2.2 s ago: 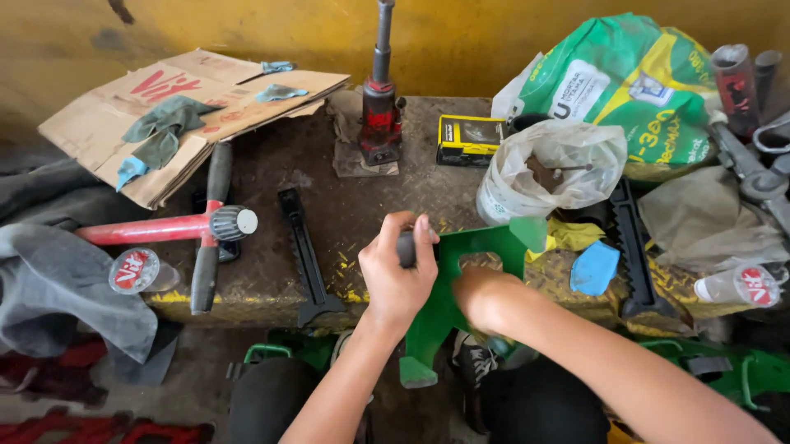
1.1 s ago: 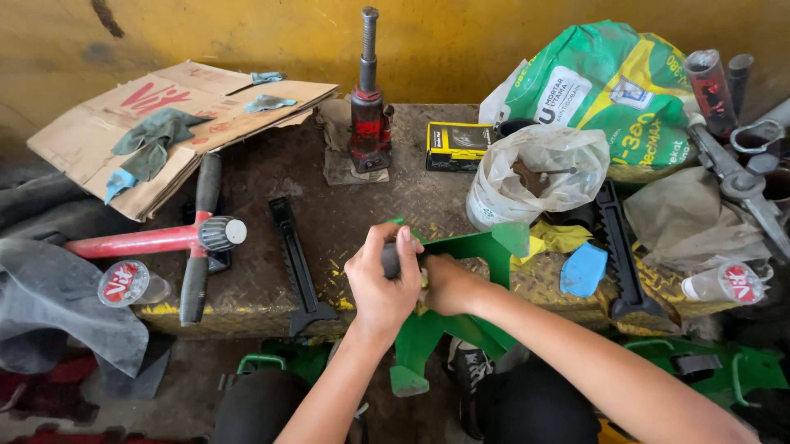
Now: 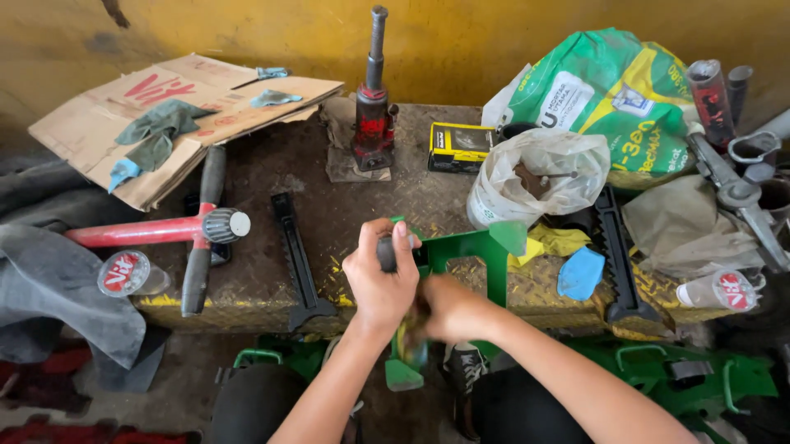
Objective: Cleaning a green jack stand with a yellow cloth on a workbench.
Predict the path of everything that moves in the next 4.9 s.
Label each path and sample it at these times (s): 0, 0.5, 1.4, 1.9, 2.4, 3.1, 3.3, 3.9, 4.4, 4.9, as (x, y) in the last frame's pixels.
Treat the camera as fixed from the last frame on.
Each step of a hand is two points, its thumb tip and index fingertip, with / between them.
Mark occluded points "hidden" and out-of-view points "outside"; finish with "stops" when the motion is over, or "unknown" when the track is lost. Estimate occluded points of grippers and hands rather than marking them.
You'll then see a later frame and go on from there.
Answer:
yellow and blue cloth: (412, 335) (407, 322) (411, 273) (414, 274) (411, 278) (420, 278) stops
left hand: (406, 225)/(397, 228) (396, 234)/(408, 240) (390, 231)/(411, 237) (395, 237)/(414, 250) (395, 232)/(413, 248) (400, 233)/(418, 250) stops
right hand: (412, 343)/(423, 321) (404, 324)/(415, 305) (410, 265)/(416, 257) (409, 282)/(413, 258) (416, 293)/(407, 261) (416, 337)/(417, 277) (412, 308)/(404, 282) (410, 296)/(411, 265) (420, 291)/(415, 260) (423, 294)/(419, 284)

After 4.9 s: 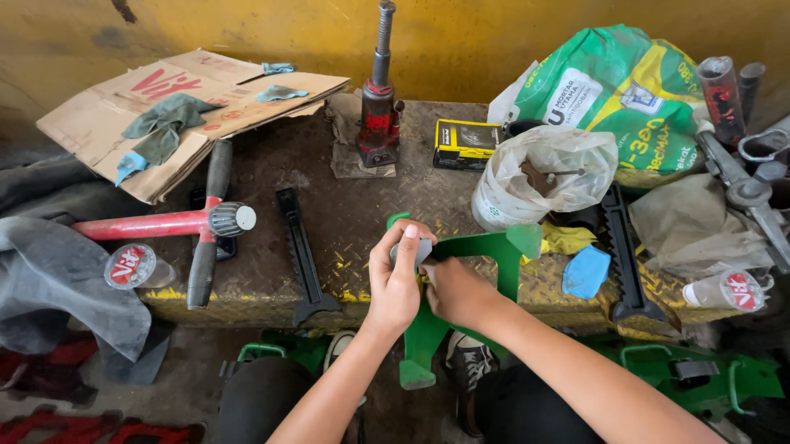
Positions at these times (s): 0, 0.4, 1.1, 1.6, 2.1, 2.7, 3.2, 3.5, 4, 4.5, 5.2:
green jack stand: (454, 294) (457, 293) (457, 292) (455, 293) (457, 291) (460, 300) (461, 301) (464, 297) (464, 293) (460, 284) (463, 277)
yellow and blue cloth: (423, 277) (425, 283) (426, 283) (425, 275) (423, 271) (431, 270) (428, 265) (431, 268) (427, 260) stops
right hand: (430, 289)/(426, 279) (426, 296)/(430, 291) (428, 302)/(428, 281) (440, 283)/(430, 275) (422, 276)/(424, 257) (423, 274)/(424, 260) (424, 267)/(424, 256) (423, 273)/(425, 263) (425, 256)/(427, 248) (438, 244)/(441, 247) (433, 259)/(436, 243)

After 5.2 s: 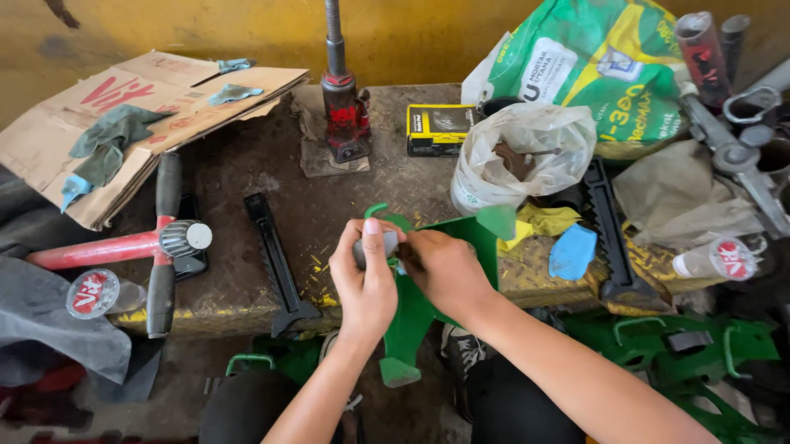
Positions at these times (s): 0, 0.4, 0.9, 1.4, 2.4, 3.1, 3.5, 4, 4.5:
green jack stand: (432, 286) (429, 295) (420, 293) (427, 291) (421, 305) (423, 299) (423, 300) (418, 301) (425, 294)
yellow and blue cloth: (401, 261) (413, 247) (447, 243) (442, 243) (426, 268) (450, 240) (451, 237) (433, 243) (492, 225)
left hand: (374, 222)/(392, 240) (370, 231)/(390, 247) (372, 232)/(391, 246) (381, 229)/(398, 245) (375, 232)/(389, 248) (351, 213)/(373, 234) (358, 214)/(378, 237) stops
right hand: (405, 263)/(407, 246) (420, 288)/(419, 272) (420, 296)/(445, 267) (419, 291)/(437, 256) (428, 307)/(429, 304) (486, 287)/(469, 265) (481, 288)/(464, 248) (461, 279)/(443, 261) (520, 233)/(507, 218)

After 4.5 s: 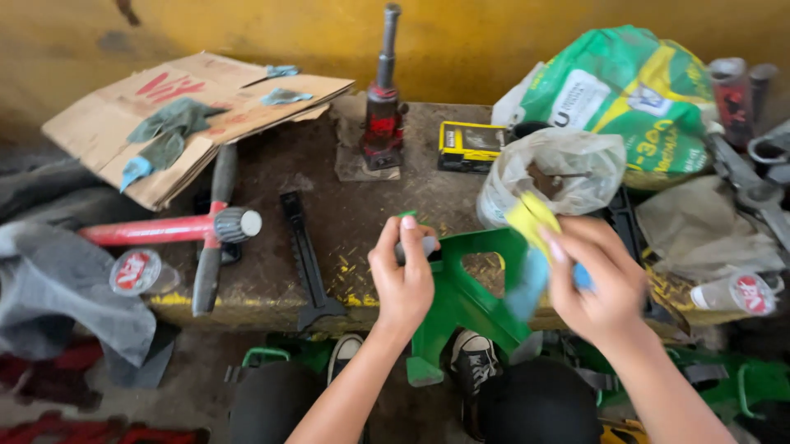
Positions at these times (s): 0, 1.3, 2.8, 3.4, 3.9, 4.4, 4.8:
right hand: (559, 243)/(549, 229) (542, 242)/(545, 221) (554, 225)/(521, 192) (545, 213)/(511, 214) (554, 211)/(510, 209) (550, 212)/(524, 190) (546, 213)/(520, 208)

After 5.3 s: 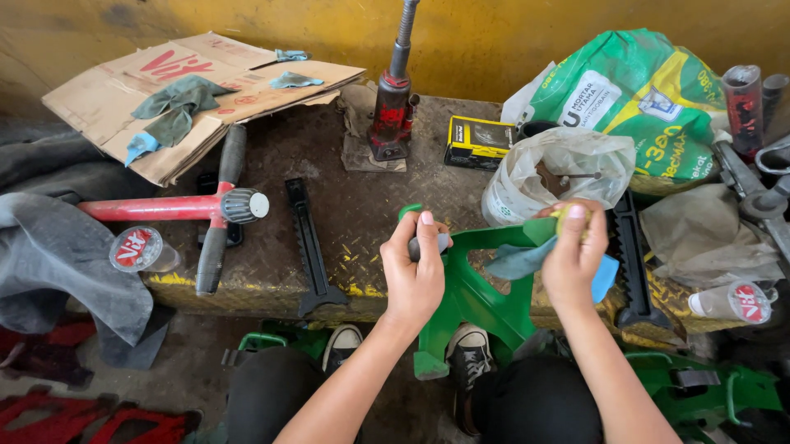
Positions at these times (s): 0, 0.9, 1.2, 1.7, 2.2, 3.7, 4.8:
yellow and blue cloth: (547, 232) (526, 240) (517, 243) (496, 255) (512, 282) (470, 221) (515, 210)
right hand: (571, 208)/(554, 213) (545, 215)/(511, 218) (537, 218)/(497, 222) (503, 224)/(475, 223) (484, 282)/(476, 280) (474, 235)/(463, 227) (529, 202)/(497, 210)

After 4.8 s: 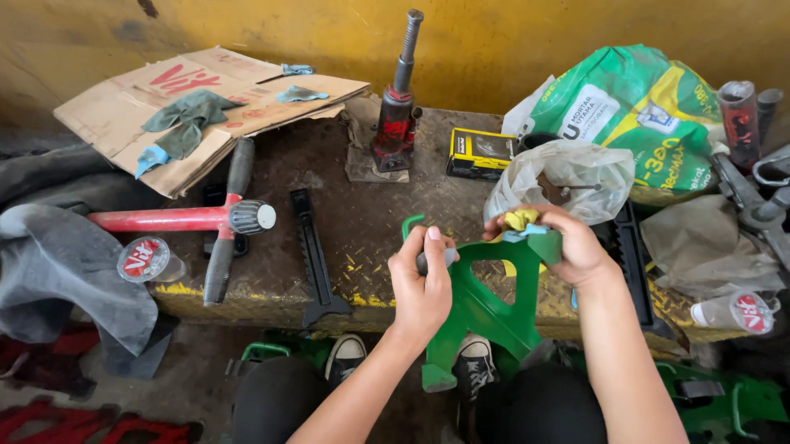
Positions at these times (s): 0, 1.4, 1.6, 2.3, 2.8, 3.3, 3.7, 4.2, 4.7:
green jack stand: (476, 302) (478, 303) (479, 303) (481, 304) (496, 308) (476, 300) stops
yellow and blue cloth: (520, 223) (552, 224) (547, 228) (552, 249) (560, 236) (575, 229) (524, 227) (544, 214) (524, 228)
left hand: (437, 230)/(447, 254) (438, 231)/(448, 254) (438, 231)/(448, 255) (440, 231)/(451, 252) (457, 240)/(466, 256) (424, 221)/(436, 246) stops
right hand: (534, 215)/(502, 223) (553, 215)/(541, 203) (542, 227)/(525, 214) (526, 232)/(513, 221) (600, 191)/(565, 209) (629, 188)/(606, 195) (550, 213)/(526, 204) (574, 189)/(529, 216) (521, 202)/(537, 224)

